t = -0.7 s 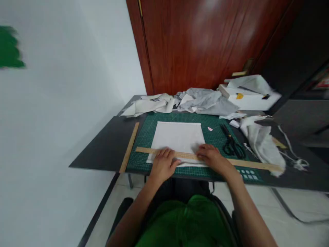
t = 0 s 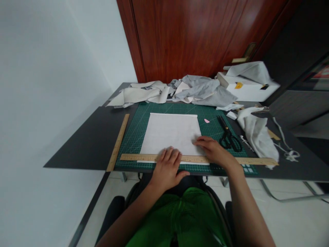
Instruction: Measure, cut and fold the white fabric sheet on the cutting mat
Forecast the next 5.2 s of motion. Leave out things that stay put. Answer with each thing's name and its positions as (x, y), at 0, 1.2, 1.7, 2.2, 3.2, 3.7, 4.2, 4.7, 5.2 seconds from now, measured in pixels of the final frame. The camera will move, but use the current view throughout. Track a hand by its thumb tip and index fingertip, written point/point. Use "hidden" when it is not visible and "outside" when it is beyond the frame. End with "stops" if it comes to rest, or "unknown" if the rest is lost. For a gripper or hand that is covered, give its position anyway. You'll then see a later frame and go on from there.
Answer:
long wooden ruler: (197, 160) (208, 169) (214, 171) (213, 173) (209, 171) (208, 172) (208, 173) stops
left hand: (189, 173)/(182, 155) (198, 190)/(193, 168) (195, 186)/(193, 166) (196, 187)/(192, 168) (198, 192)/(190, 164) (193, 184)/(192, 165) (199, 198)/(192, 166) (194, 189)/(176, 153) (193, 187)/(178, 154)
right hand: (203, 146)/(193, 144) (197, 161)/(198, 162) (214, 166)/(221, 161) unknown

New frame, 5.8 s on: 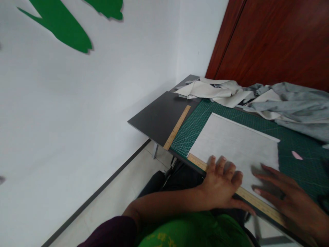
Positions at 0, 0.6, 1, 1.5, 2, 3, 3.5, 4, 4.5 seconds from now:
long wooden ruler: (287, 222) (288, 225) (285, 221) (283, 220) (290, 216) (295, 217) (294, 216) (293, 211) (294, 207)
left hand: (254, 215)/(240, 173) (250, 201)/(240, 173) (249, 200)/(231, 183) (249, 199)/(232, 183) (237, 185)/(231, 182) (237, 186)/(233, 181) (239, 190)/(235, 181) (239, 185)/(239, 178) (236, 179)/(239, 175)
right hand: (257, 187)/(254, 177) (248, 191)/(249, 190) (248, 191)/(248, 191) (248, 191)/(248, 192) (263, 190)/(255, 188) (284, 216)/(275, 208) (286, 216)/(274, 205) (285, 211)/(270, 200) (290, 207)/(270, 194)

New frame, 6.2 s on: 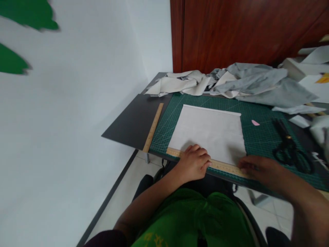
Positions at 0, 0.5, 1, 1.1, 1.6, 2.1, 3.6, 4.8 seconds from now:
right hand: (243, 168)/(240, 172) (242, 170)/(240, 174) (243, 169)/(240, 173) (242, 171)/(240, 177) (237, 149)/(228, 140) (237, 150)/(229, 141) (243, 169)/(233, 169) (239, 171)/(232, 173)

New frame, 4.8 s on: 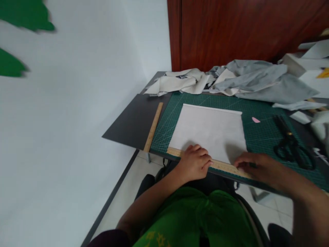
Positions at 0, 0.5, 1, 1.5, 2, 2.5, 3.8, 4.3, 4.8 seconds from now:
long wooden ruler: (253, 174) (252, 176) (249, 178) (250, 177) (250, 177) (254, 177) (243, 172) (248, 175) (249, 176)
left hand: (211, 163)/(209, 164) (212, 165)/(209, 164) (210, 164)/(208, 164) (211, 163)/(208, 159) (216, 134)/(217, 123) (201, 117)/(204, 114) (186, 108)/(185, 101) (185, 106)/(186, 108) (183, 104)/(185, 107)
right hand: (240, 169)/(233, 171) (238, 167)/(235, 173) (222, 179)/(219, 174) (223, 176)/(212, 161) (224, 174)/(212, 161) (217, 177)/(217, 167) (210, 170)/(210, 161) (213, 171)/(212, 162) (216, 172)/(215, 162)

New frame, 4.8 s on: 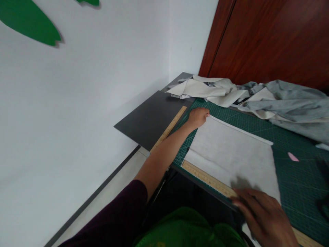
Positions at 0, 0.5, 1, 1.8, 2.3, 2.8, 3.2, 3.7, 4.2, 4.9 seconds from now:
long wooden ruler: (285, 230) (286, 230) (284, 228) (291, 222) (288, 227) (289, 230) (289, 230) (282, 225) stops
left hand: (208, 114)/(208, 117) (207, 112)/(207, 116) (213, 122)/(208, 114) (213, 122)/(208, 114) (213, 122)/(209, 113) (213, 122)/(210, 114) (213, 122)/(210, 115) (209, 118)/(209, 116) (210, 114)/(209, 115) (209, 113)/(208, 114)
right hand: (237, 206)/(235, 192) (237, 206)/(234, 192) (237, 205)/(235, 191) (238, 191)/(236, 182) (238, 200)/(232, 188) (237, 204)/(233, 191) (237, 205)/(233, 191) (244, 196)/(243, 177) (262, 175)/(256, 160) (263, 175)/(257, 160)

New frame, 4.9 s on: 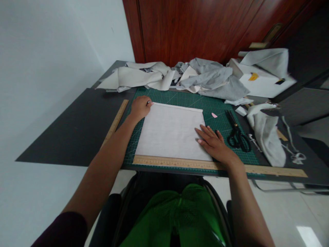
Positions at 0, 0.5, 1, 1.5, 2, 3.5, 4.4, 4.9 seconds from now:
left hand: (152, 103)/(152, 104) (151, 104)/(151, 104) (160, 109)/(159, 107) (165, 120)/(165, 110) stops
right hand: (199, 140)/(195, 130) (201, 157)/(197, 156) (199, 166)/(193, 163) (200, 162)/(194, 163) (221, 168)/(210, 159) (200, 163)/(190, 165) (220, 166)/(211, 165) (213, 161)/(203, 160)

